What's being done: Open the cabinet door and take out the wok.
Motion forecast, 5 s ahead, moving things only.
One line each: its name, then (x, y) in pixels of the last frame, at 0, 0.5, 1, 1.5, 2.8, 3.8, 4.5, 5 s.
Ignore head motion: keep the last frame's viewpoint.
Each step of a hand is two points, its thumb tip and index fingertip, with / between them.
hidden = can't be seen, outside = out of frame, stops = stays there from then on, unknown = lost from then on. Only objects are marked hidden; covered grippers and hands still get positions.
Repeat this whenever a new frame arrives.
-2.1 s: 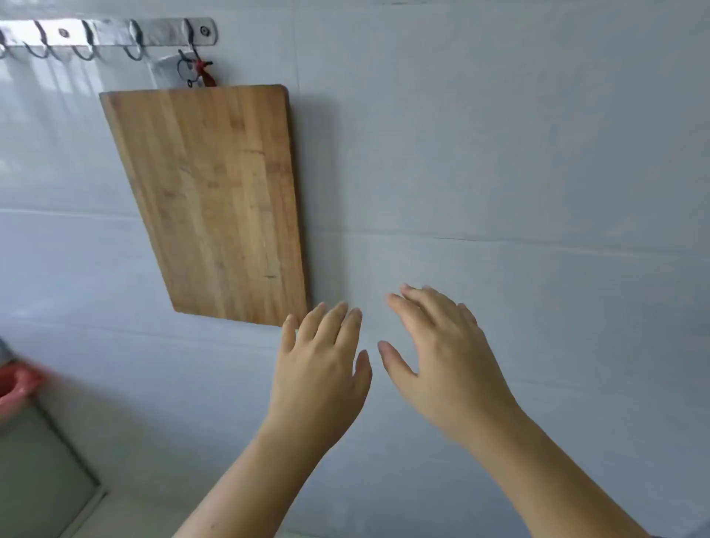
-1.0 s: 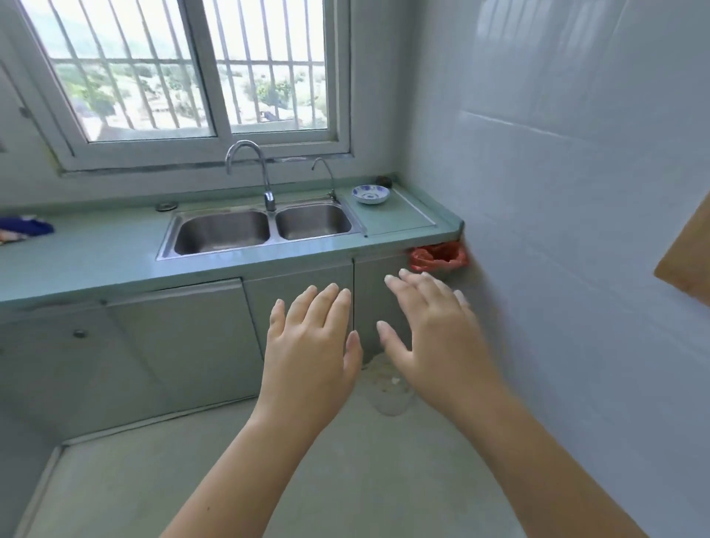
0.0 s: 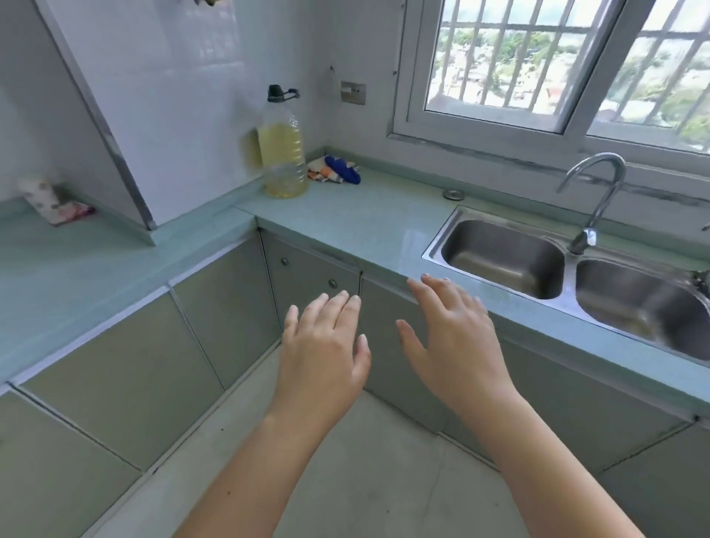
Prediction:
olive-green cabinet door: (131, 375) (131, 375) (131, 375) (131, 375) (114, 368) (139, 370) (137, 398) (106, 428)
left hand: (357, 341)/(350, 301) (228, 295)/(219, 268) (132, 279)/(121, 258) (107, 288)/(101, 277) (118, 307)/(109, 304) (135, 328)/(121, 329) (132, 358)/(112, 371) (106, 389)/(65, 414)
right hand: (398, 317)/(409, 274) (247, 271)/(248, 243) (148, 253)/(147, 234) (122, 271)/(108, 265) (122, 299)/(113, 293) (118, 304)/(108, 295) (94, 331)/(74, 317) (89, 335)/(73, 319)

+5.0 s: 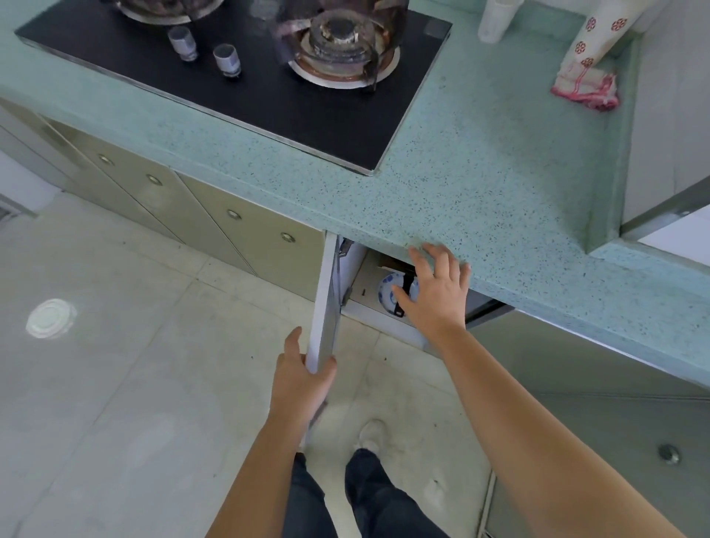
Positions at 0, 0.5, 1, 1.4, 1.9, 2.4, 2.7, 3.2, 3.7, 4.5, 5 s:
olive-green cabinet door: (323, 327) (285, 321) (284, 326) (311, 299) stops
left hand: (332, 354)/(298, 323) (297, 348)/(255, 308) (299, 349)/(257, 312) (339, 336)/(315, 290) (361, 314)/(355, 283) (374, 306)/(372, 285) (384, 285)/(383, 266) (404, 289)/(399, 278) (409, 296)/(406, 286) (411, 304)/(410, 293) (408, 304)/(410, 296)
right hand: (396, 282)/(412, 246) (395, 281)/(412, 247) (397, 282)/(412, 249) (396, 283)/(414, 254) (385, 323)/(396, 301) (387, 300)/(395, 286) (394, 275)/(404, 263) (409, 276)/(419, 268) (405, 280)/(406, 283) (398, 281)/(396, 286) (399, 282)/(399, 288)

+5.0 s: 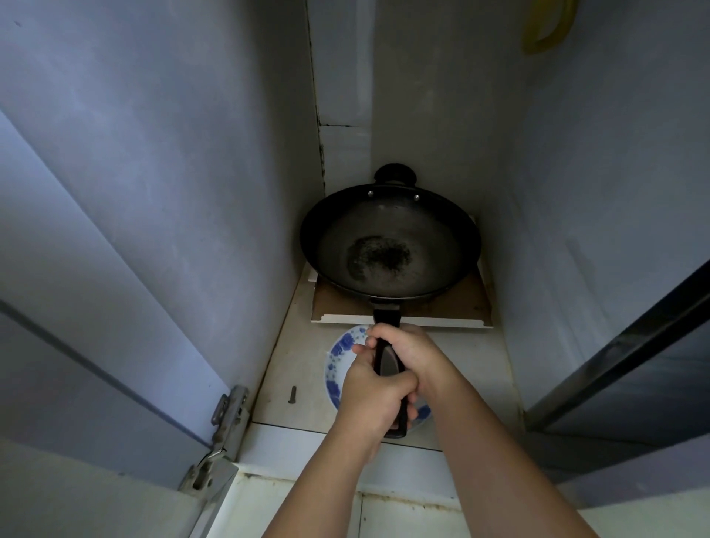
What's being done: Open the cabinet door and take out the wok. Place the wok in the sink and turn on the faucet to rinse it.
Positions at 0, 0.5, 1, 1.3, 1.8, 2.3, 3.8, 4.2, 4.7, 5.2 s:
black wok with long handle: (389, 244) (386, 241) (361, 174) outside hidden hidden hidden hidden hidden hidden
left hand: (408, 384)/(406, 359) (404, 388)/(393, 348) (404, 424)/(400, 382) outside/(427, 472) unknown
right hand: (364, 331)/(369, 344) (363, 338)/(367, 349) (355, 353)/(358, 362) (348, 409)/(358, 414) unknown

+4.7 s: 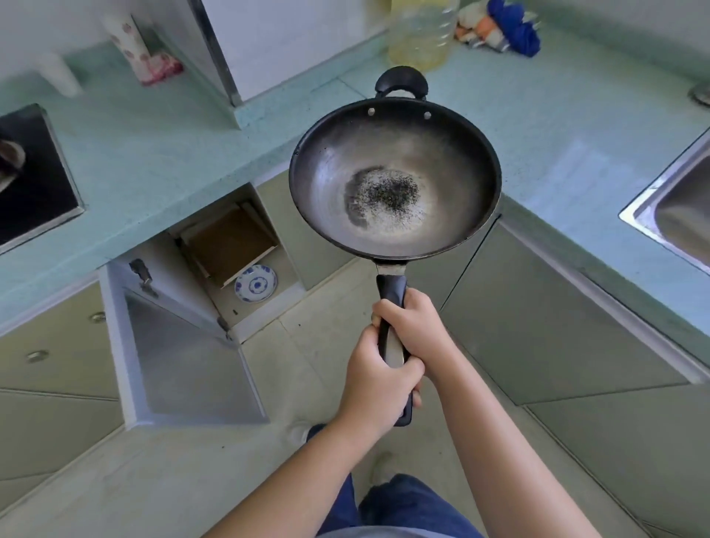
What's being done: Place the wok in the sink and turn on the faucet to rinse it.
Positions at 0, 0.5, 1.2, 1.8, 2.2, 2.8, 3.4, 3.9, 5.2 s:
black wok with long handle: (395, 180) (540, 117) outside outside outside outside outside outside outside
left hand: (412, 362)/(409, 341) (503, 289)/(503, 269) (656, 277)/(676, 260) outside outside outside outside outside outside
right hand: (376, 311)/(378, 315) (475, 237)/(474, 240) (646, 228)/(642, 231) outside outside outside outside outside outside

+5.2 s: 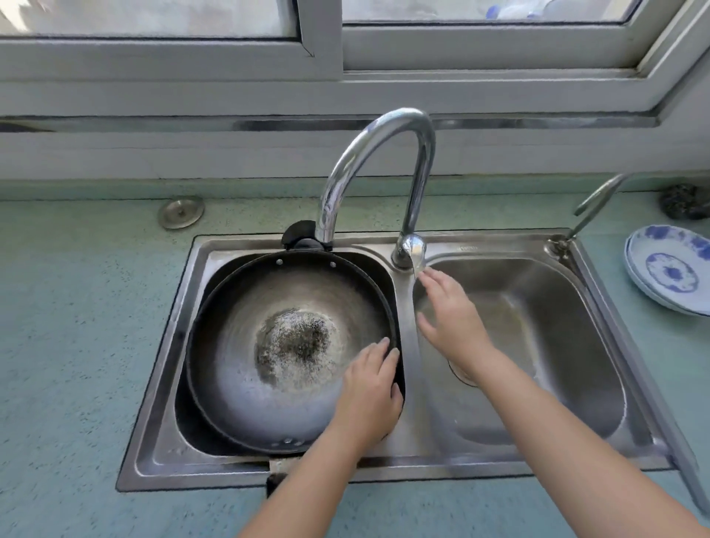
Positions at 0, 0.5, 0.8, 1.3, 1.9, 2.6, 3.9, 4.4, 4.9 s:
black wok with long handle: (292, 351) (292, 351) (292, 351) (292, 351) (292, 351) (285, 359) (288, 367) (274, 347) (285, 365)
left hand: (387, 398)/(391, 361) (391, 395)/(395, 358) (395, 398)/(399, 359) (380, 403)/(382, 365) (304, 495)/(285, 446) outside outside outside/(251, 536) outside
right hand: (422, 311)/(422, 272) (434, 290)/(421, 266) (433, 286)/(421, 269) (417, 301)/(420, 272) (344, 465)/(350, 433) outside outside (267, 537)/outside outside

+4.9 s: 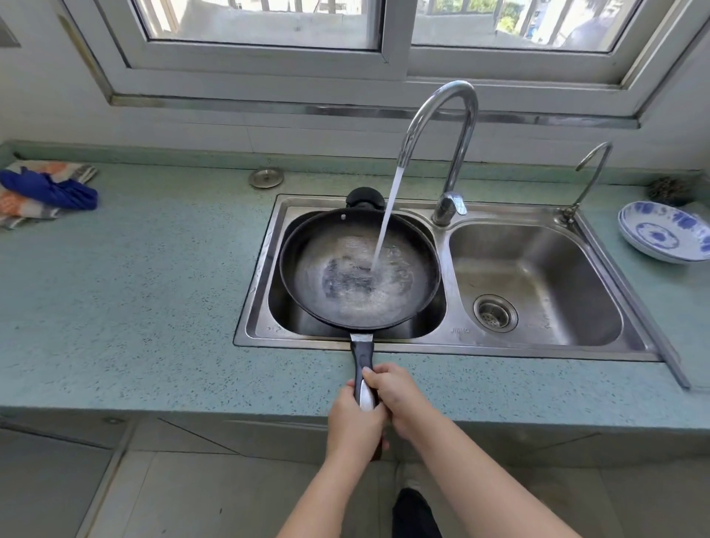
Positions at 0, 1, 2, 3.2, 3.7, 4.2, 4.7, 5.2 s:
black wok with long handle: (359, 268) (371, 267) (381, 250) (355, 258) (343, 263) (350, 254) (365, 244) (366, 239)
left hand: (384, 397)/(378, 398) (377, 416)/(374, 404) (383, 410)/(380, 395) (361, 400)/(362, 398) (358, 410)/(354, 417) (379, 399)/(373, 406) (388, 379)/(383, 386) (392, 371)/(389, 372)
right hand: (360, 371)/(358, 379) (369, 359)/(352, 366) (370, 346)/(360, 362) (345, 357)/(355, 360) (332, 365)/(351, 365) (348, 353)/(371, 353) (359, 337)/(380, 338) (361, 327)/(381, 327)

